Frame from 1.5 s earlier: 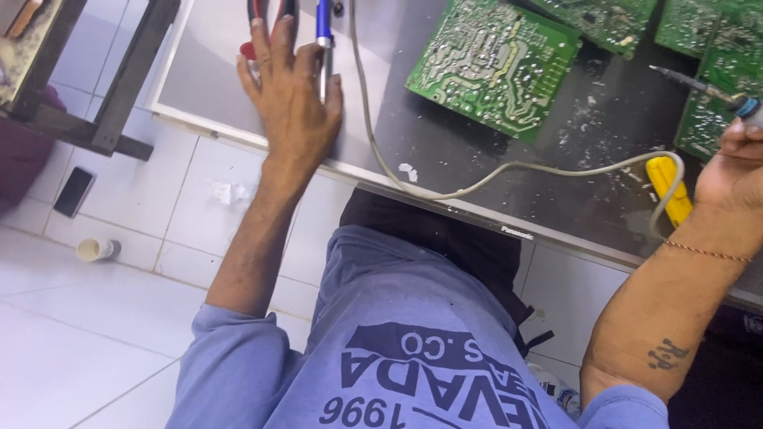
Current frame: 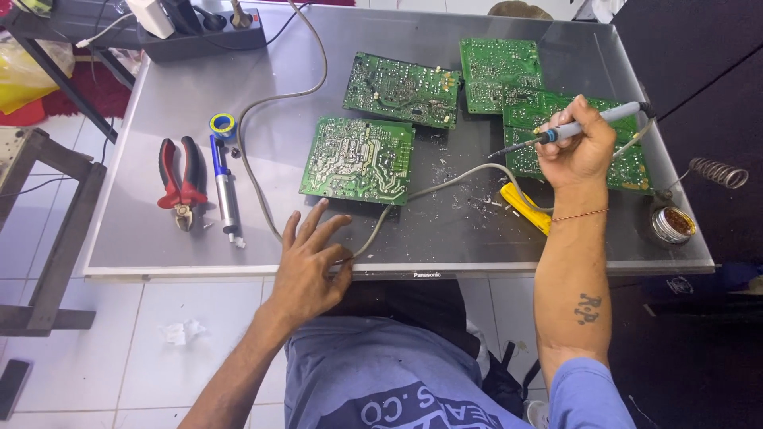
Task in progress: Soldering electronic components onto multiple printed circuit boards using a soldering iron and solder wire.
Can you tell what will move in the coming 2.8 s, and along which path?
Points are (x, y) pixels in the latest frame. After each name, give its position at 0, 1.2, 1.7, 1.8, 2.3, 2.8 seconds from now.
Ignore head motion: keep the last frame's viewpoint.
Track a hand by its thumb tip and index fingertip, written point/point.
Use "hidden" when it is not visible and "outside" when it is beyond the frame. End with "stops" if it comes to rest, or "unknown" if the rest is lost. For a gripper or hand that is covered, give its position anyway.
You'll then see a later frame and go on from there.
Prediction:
grey and blue soldering iron: (570, 129) (554, 139) (555, 137) (563, 135) (568, 132) (557, 133)
left hand: (349, 266)/(351, 265) (450, 161)/(442, 154) (445, 157)/(439, 163) (440, 158)/(437, 161) (443, 150)/(451, 155) (398, 152)/(393, 140)
right hand: (576, 99)/(567, 122) (567, 117)/(572, 140) (566, 111)/(556, 118) (561, 110)/(559, 121) (561, 110)/(559, 118) (553, 111)/(549, 119)

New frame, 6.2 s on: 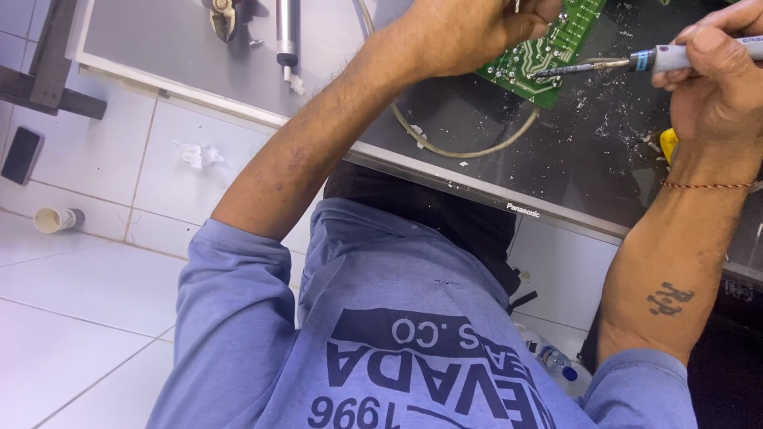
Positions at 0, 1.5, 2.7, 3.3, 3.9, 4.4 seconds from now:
grey and blue soldering iron: (674, 57) (657, 57) (671, 57) (655, 61) (654, 59) (661, 59)
left hand: (532, 24)/(536, 32) (546, 70)/(533, 56) (541, 35)/(540, 28) (525, 22)/(516, 19) (523, 30)/(510, 29) (522, 30)/(509, 32)
right hand: (696, 37)/(696, 38) (674, 33)/(678, 55) (691, 33)/(691, 51) (673, 38)/(675, 47) (672, 34)/(674, 43) (682, 35)/(683, 43)

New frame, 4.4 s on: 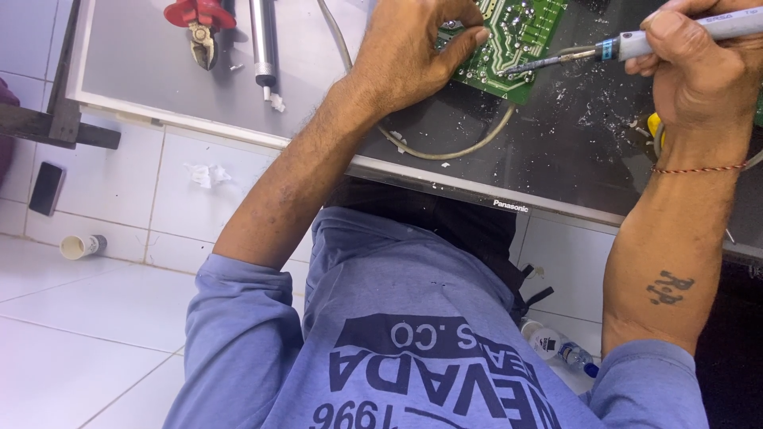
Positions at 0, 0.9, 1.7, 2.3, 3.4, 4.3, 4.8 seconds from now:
right hand: (655, 18)/(657, 26) (666, 20)/(671, 34) (664, 20)/(666, 33) (656, 14)/(658, 30) (657, 15)/(662, 28) (674, 17)/(676, 30) (663, 18)/(668, 29)

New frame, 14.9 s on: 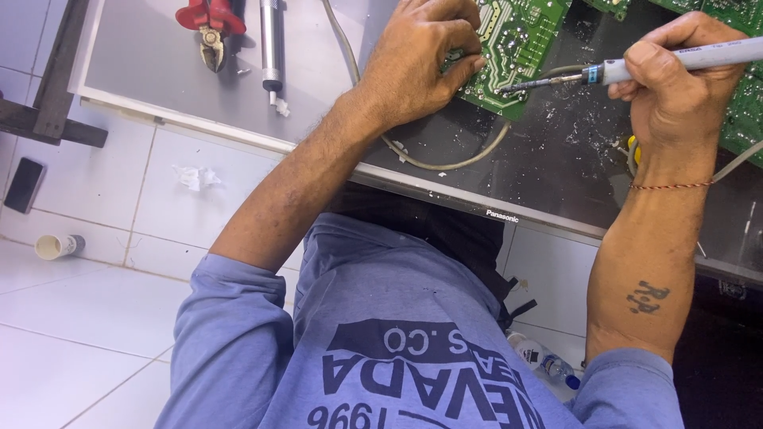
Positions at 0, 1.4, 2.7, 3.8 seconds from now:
left hand: (483, 64)/(473, 61) (484, 64)/(474, 61) (484, 64)/(474, 60) (479, 38)/(478, 35)

